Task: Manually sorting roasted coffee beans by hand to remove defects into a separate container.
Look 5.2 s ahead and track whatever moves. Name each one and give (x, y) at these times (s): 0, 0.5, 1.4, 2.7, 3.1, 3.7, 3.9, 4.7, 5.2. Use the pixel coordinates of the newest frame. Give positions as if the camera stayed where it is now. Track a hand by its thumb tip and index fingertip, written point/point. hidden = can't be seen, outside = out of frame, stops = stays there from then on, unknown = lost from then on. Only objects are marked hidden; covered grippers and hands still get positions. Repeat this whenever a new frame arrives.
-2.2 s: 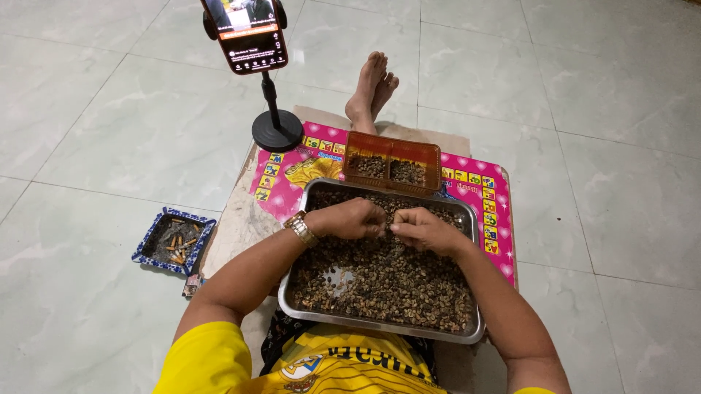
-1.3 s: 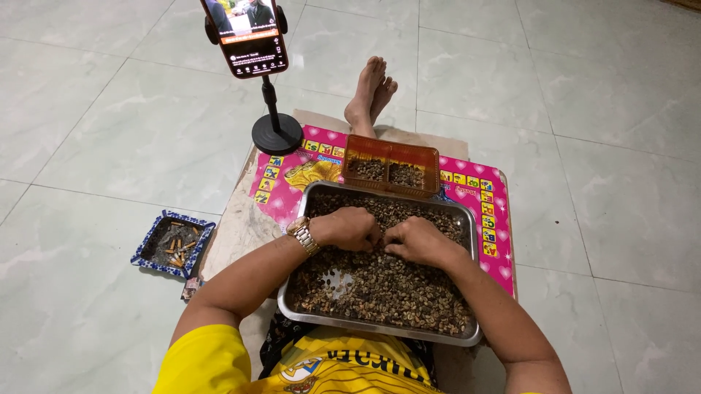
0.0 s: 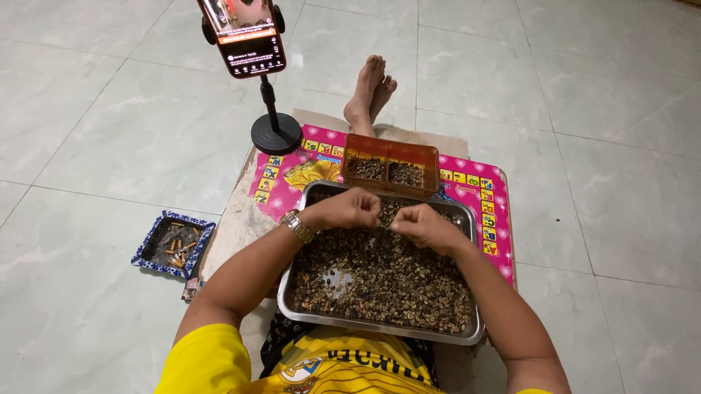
left hand: (376, 221)/(370, 218) (370, 255)/(371, 250) (372, 226)/(372, 228) (403, 117)/(384, 66) (386, 195)/(382, 187) (369, 232)/(360, 219) (339, 295)/(353, 251) (380, 230)/(380, 229) (373, 214)/(372, 220)
right hand: (393, 226)/(399, 231) (388, 256)/(382, 251) (404, 233)/(396, 233) (414, 161)/(413, 163) (402, 190)/(400, 191) (395, 235)/(396, 220) (408, 309)/(405, 257) (393, 238)/(386, 232) (392, 221)/(392, 225)

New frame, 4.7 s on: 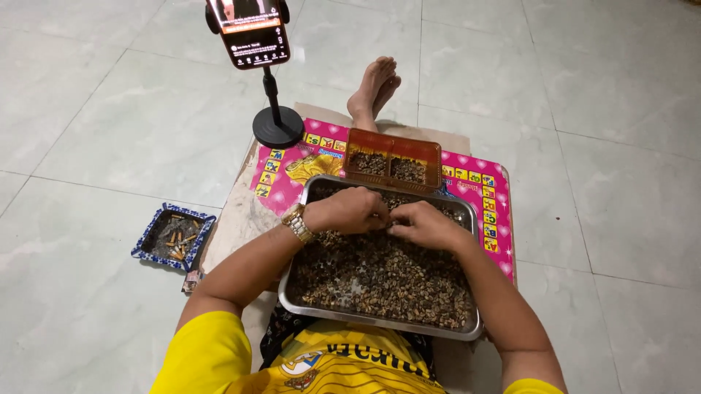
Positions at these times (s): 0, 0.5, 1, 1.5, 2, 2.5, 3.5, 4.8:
left hand: (382, 225)/(382, 224) (375, 210)/(374, 216) (372, 228)/(373, 227) (373, 209)/(374, 208) (373, 224)/(373, 221) (372, 206)/(373, 213) (374, 226)/(373, 227) (379, 219)/(373, 222)
right hand: (395, 234)/(388, 228) (394, 216)/(394, 221) (393, 214)/(409, 230) (395, 208)/(404, 222) (394, 219)/(391, 212) (391, 224)/(388, 222) (391, 231)/(393, 230) (388, 231)/(389, 230)

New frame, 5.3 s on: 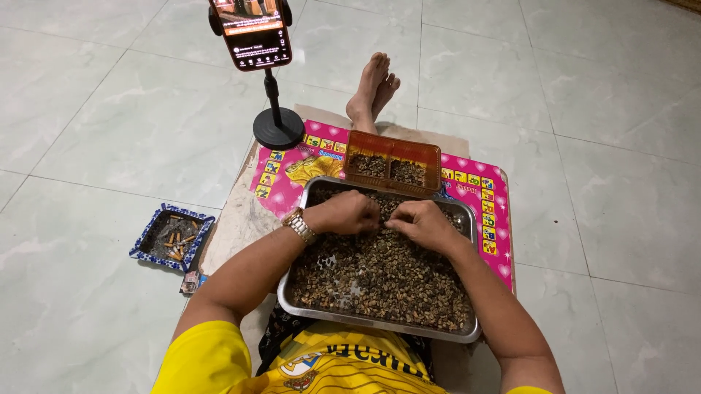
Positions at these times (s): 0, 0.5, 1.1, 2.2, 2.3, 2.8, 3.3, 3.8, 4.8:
left hand: (378, 227)/(376, 225) (376, 208)/(368, 214) (372, 221)/(373, 221) (376, 225)/(372, 225) (373, 215)/(373, 219) (370, 231)/(365, 229) (376, 228)/(374, 225) (371, 239)/(370, 234) (368, 224)/(373, 228)
right hand: (389, 226)/(394, 225) (393, 231)/(397, 228) (401, 227)/(395, 224) (391, 240)/(393, 239) (389, 235)/(390, 236) (394, 231)/(388, 229) (389, 236)/(387, 237) (390, 233)/(387, 230) (391, 236)/(387, 231)

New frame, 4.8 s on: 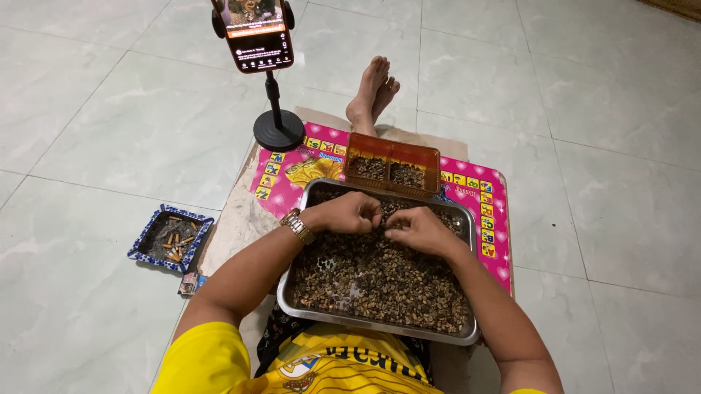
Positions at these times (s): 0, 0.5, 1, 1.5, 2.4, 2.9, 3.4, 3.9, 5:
left hand: (368, 225)/(373, 229) (367, 238)/(367, 234) (369, 216)/(369, 222) (366, 239)/(366, 236) (369, 243)/(368, 239) (376, 226)/(376, 230) (367, 244)/(371, 237) (369, 250)/(370, 243) (367, 234)/(365, 234)
right hand: (391, 237)/(387, 233) (389, 243)/(390, 242) (400, 225)/(392, 224) (389, 249)/(391, 248) (390, 249)/(388, 245) (387, 242)/(389, 241) (390, 222)/(394, 235) (390, 251)/(385, 241) (389, 229)/(398, 241)

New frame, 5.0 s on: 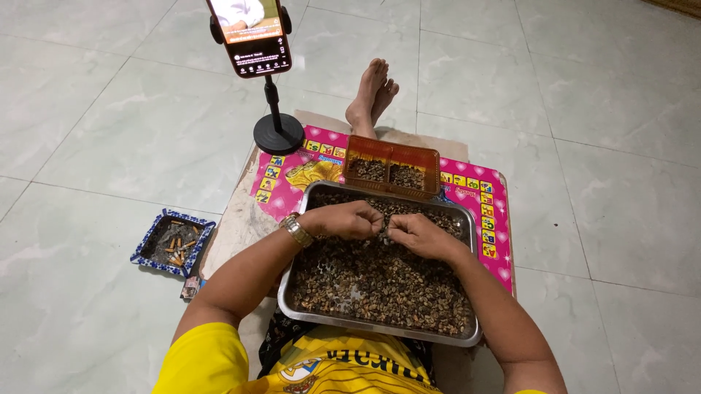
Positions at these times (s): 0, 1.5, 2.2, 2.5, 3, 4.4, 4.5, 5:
left hand: (367, 234)/(364, 235) (368, 236)/(356, 228) (366, 248)/(370, 241) (376, 225)/(375, 224) (369, 237)/(374, 215) (369, 238)/(377, 215) (369, 239)/(377, 216) (371, 239)/(374, 228)
right hand: (388, 229)/(398, 241) (406, 197)/(406, 190) (395, 254)/(387, 235) (392, 233)/(385, 227) (397, 250)/(395, 222) (392, 242)/(394, 230) (392, 243)/(394, 230) (396, 237)/(396, 229)

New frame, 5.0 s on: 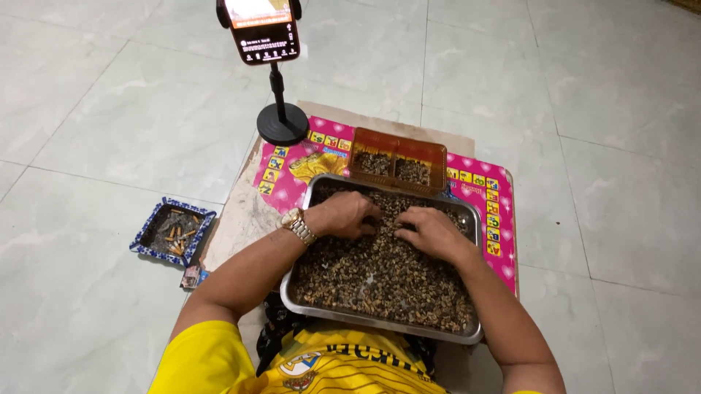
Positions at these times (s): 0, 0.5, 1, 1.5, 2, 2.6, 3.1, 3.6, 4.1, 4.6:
left hand: (373, 233)/(376, 222) (372, 208)/(375, 211) (370, 224)/(371, 222) (377, 219)/(375, 217) (375, 230)/(375, 227) (380, 216)/(373, 224) (373, 236)/(373, 235) (381, 213)/(371, 221) (373, 237)/(373, 231) (383, 214)/(371, 225)
right hand: (399, 232)/(399, 224) (395, 234)/(392, 214) (395, 230)/(396, 225) (395, 224)/(393, 222) (396, 225)/(389, 225) (395, 226)/(390, 237) (387, 239)/(385, 236) (395, 230)/(391, 233) (386, 247)/(386, 241) (410, 217)/(402, 217)

